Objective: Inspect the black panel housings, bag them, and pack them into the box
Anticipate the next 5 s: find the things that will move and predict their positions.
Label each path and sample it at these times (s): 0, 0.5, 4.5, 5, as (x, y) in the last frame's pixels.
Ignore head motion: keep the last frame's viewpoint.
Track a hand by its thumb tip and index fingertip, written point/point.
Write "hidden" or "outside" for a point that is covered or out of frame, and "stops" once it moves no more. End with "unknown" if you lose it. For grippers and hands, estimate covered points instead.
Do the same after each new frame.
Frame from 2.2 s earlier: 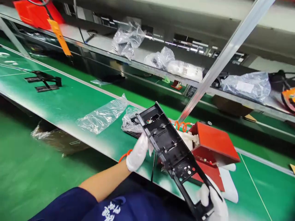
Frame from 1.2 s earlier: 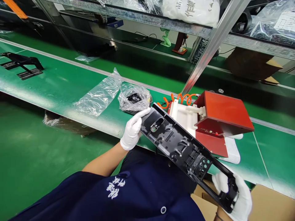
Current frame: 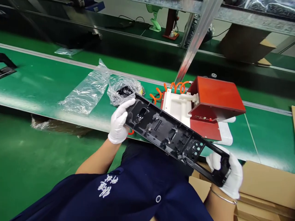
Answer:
long black panel housing: (174, 137) (172, 136) hidden (160, 127)
right hand: (229, 153)/(213, 149) (225, 148)/(211, 147) unknown

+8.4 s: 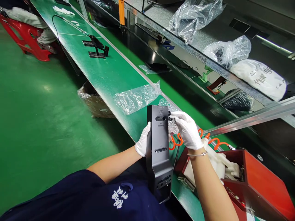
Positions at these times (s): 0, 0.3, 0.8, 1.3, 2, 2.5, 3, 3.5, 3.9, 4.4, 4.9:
small black slider button: (170, 115) (169, 115) (169, 115) (169, 116) (163, 119) (161, 119) (161, 120) stops
left hand: (151, 122)/(167, 126) (150, 122)/(167, 129) (150, 121)/(166, 128) (152, 121)/(167, 126) (155, 122)/(169, 123) (155, 122)/(166, 124) stops
right hand: (173, 119)/(171, 114) (177, 117)/(175, 113) (176, 116)/(174, 115) (175, 123)/(166, 113) (165, 121)/(155, 112) (162, 120)/(159, 112) (161, 119)/(159, 113) (164, 116)/(162, 113) (164, 117)/(162, 112) (164, 118)/(162, 115) (166, 119)/(165, 118)

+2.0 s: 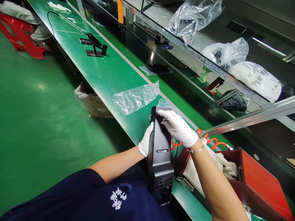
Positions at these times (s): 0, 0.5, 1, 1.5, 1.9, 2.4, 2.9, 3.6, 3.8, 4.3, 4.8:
left hand: (155, 122)/(168, 124) (155, 123)/(166, 124) (156, 123)/(167, 125) (157, 123)/(168, 125) (155, 123)/(167, 125) (156, 125)/(167, 127) (156, 124)/(169, 125) (157, 124)/(170, 129) (156, 125)/(170, 130) (156, 124)/(168, 126) (156, 124)/(172, 131)
right hand: (165, 122)/(155, 113) (162, 120)/(159, 113) (161, 120)/(158, 114) (164, 117)/(162, 113) (163, 117)/(162, 112) (163, 118)/(162, 116) (166, 119)/(164, 119) (169, 120)/(167, 124) (169, 119)/(168, 123) (167, 122)/(162, 121) (166, 118)/(167, 116)

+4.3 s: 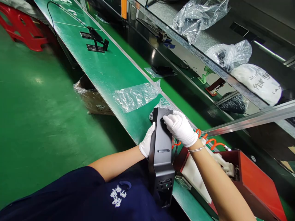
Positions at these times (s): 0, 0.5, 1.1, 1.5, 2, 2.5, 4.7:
long black panel housing: (162, 155) (163, 156) (165, 161) (166, 164) (168, 165) (163, 159) outside
small black slider button: (164, 120) (164, 121) (166, 124) (167, 126) (168, 126) (165, 119) (214, 190)
left hand: (157, 122)/(169, 126) (157, 123)/(172, 130) (156, 128)/(173, 133) (159, 129)/(173, 134) (159, 130)/(171, 131) (150, 122)/(177, 132) (208, 212)/(207, 216)
right hand: (167, 121)/(163, 120) (168, 117)/(168, 115) (168, 117)/(166, 118) (168, 121)/(167, 114) (174, 121)/(178, 111) unknown

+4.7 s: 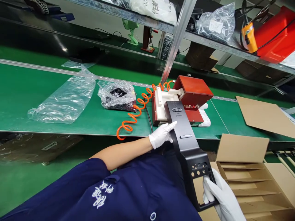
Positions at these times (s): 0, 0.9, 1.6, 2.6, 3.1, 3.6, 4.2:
long black panel housing: (188, 144) (180, 144) (176, 127) (172, 117) (169, 116) stops
small black slider button: (177, 110) (173, 112) (170, 101) hidden hidden hidden hidden
left hand: (178, 122)/(181, 125) (168, 123)/(173, 127) (167, 126)/(173, 133) (158, 123)/(160, 112) (156, 123)/(158, 112) (155, 123)/(155, 110) (155, 123)/(155, 110)
right hand: (204, 176)/(200, 171) (194, 177)/(190, 177) (185, 146)/(183, 147) (193, 107)/(208, 94) (192, 108)/(210, 94) unknown

